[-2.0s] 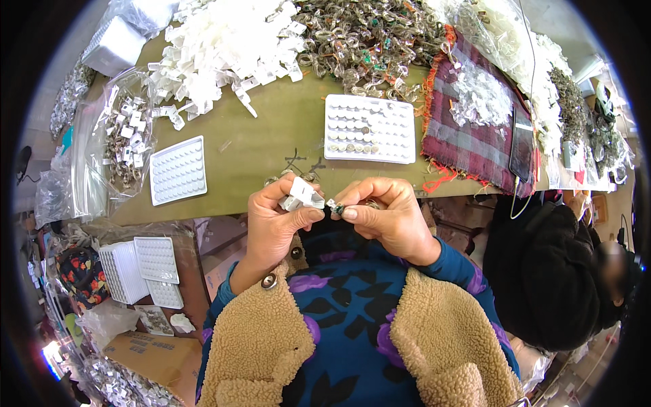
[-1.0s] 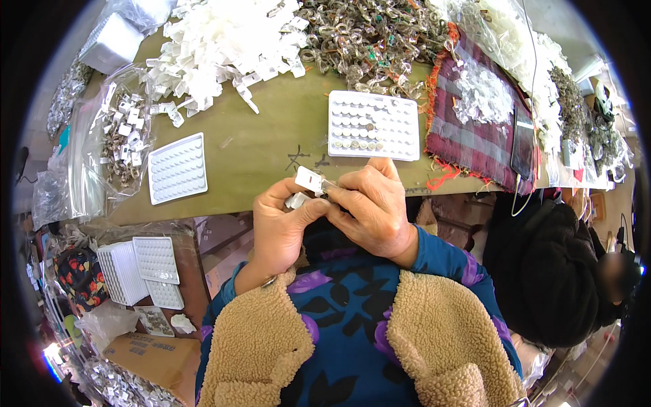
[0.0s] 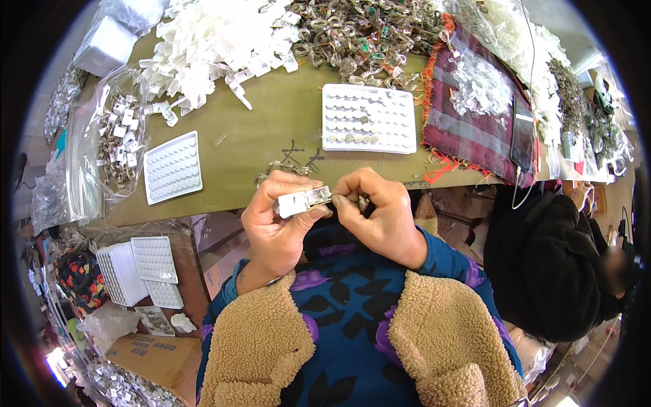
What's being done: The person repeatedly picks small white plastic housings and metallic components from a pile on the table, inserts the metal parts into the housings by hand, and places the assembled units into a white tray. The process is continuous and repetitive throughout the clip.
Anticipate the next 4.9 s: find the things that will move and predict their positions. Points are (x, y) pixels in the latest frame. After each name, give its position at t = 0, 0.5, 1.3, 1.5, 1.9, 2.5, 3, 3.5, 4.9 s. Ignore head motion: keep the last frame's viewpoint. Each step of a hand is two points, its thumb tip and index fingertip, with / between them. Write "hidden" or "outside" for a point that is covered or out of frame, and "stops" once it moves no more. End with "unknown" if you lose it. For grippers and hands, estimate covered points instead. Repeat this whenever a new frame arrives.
white plastic housing with translucent clip: (302, 201) (313, 185) (369, 185) (393, 206) (415, 195) (422, 189) (434, 195) (417, 197) (355, 209)
left hand: (321, 206)/(307, 191) (297, 183)/(321, 180) (368, 198)/(365, 198) (396, 213)/(389, 209) (419, 202)/(415, 196) (427, 194)/(421, 190) (438, 201)/(434, 196) (420, 203)/(417, 197) (351, 213)/(357, 197)
right hand: (336, 201)/(338, 195) (333, 206)/(335, 212) (388, 203)/(392, 197) (477, 180)/(491, 164) (514, 151)/(550, 144) (496, 161)/(538, 150) (490, 138)/(535, 128) (495, 162)/(539, 156) (438, 143)/(444, 136)

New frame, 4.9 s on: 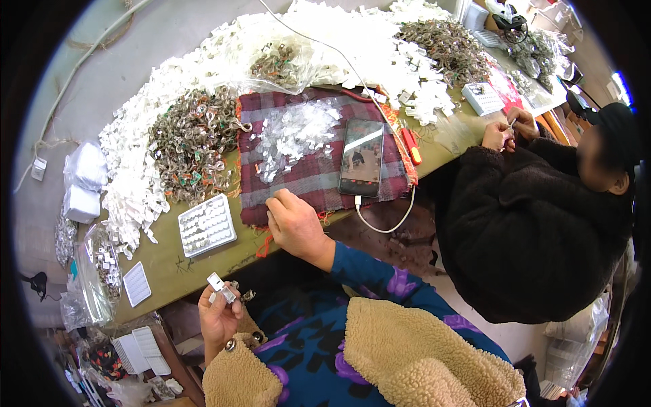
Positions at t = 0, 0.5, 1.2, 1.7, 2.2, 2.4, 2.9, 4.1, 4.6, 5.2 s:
white plastic housing with translucent clip: (221, 289) (222, 283) (214, 286) (206, 288) (227, 284) (226, 271) (202, 268) (189, 266) (192, 264) (187, 272)
left hand: (216, 293)/(222, 280) (216, 287)/(222, 276) (211, 289)/(215, 278) (206, 299)/(210, 279) (221, 292)/(230, 279) (222, 278)/(229, 269) (201, 272)/(205, 271) (184, 268)/(191, 268) (187, 267)/(196, 259) (188, 276)/(193, 276)
right hand: (271, 213)/(271, 205) (272, 210)/(272, 204) (272, 208)/(273, 204) (275, 199)/(276, 198) (270, 212)/(266, 210) (242, 272)/(229, 271) (222, 243)/(213, 239) (220, 205)/(211, 198) (222, 206)/(210, 202) (195, 278)/(186, 274)

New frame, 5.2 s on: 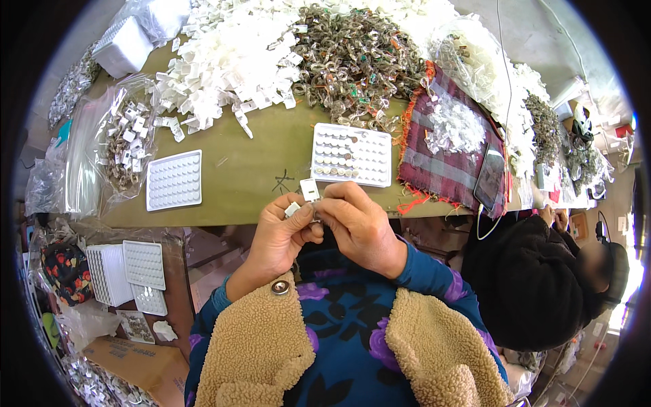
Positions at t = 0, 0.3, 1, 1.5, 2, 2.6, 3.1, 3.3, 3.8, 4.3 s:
white plastic housing with translucent clip: (310, 197) (311, 200) (301, 185) (290, 185) (290, 185) (298, 189) (297, 193) (287, 185) (307, 208) (304, 213)
left hand: (303, 202)/(307, 205) (303, 202)/(308, 204) (299, 195)/(304, 194) (291, 191)/(295, 189) (290, 188)/(297, 184) (292, 197)/(303, 188) (292, 202)/(297, 198) (285, 195)/(290, 191) (297, 212)/(306, 210) (293, 203)/(297, 214)
right hand: (326, 211)/(323, 202) (328, 206)/(325, 199) (320, 215)/(309, 186) (370, 142)/(367, 133) (364, 155)/(370, 150) (342, 182)/(338, 175) (308, 206)/(304, 197) (294, 219)/(290, 196) (303, 206)/(308, 197) (312, 225)/(317, 215)

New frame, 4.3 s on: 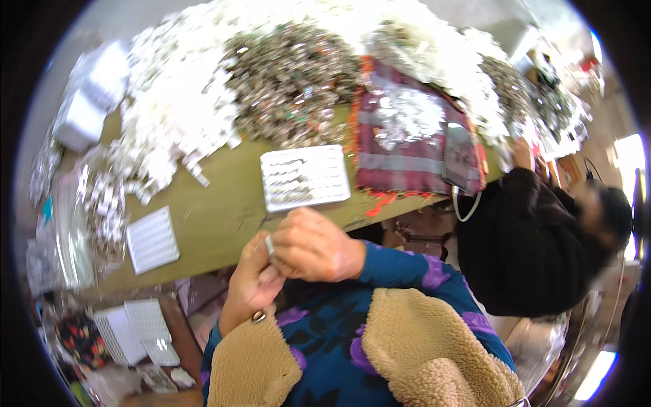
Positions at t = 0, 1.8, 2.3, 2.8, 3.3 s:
white plastic housing with translucent clip: (270, 247) (277, 249) (283, 243) (283, 246) (286, 242)
left hand: (258, 239)/(266, 248) (270, 247)/(280, 237) (272, 240)/(282, 231) (278, 243)/(287, 237) (281, 239)/(288, 231)
right hand: (279, 257)/(278, 247) (303, 253)/(273, 238) (300, 243)/(290, 233) (309, 255)/(284, 244) (303, 239)/(302, 236)

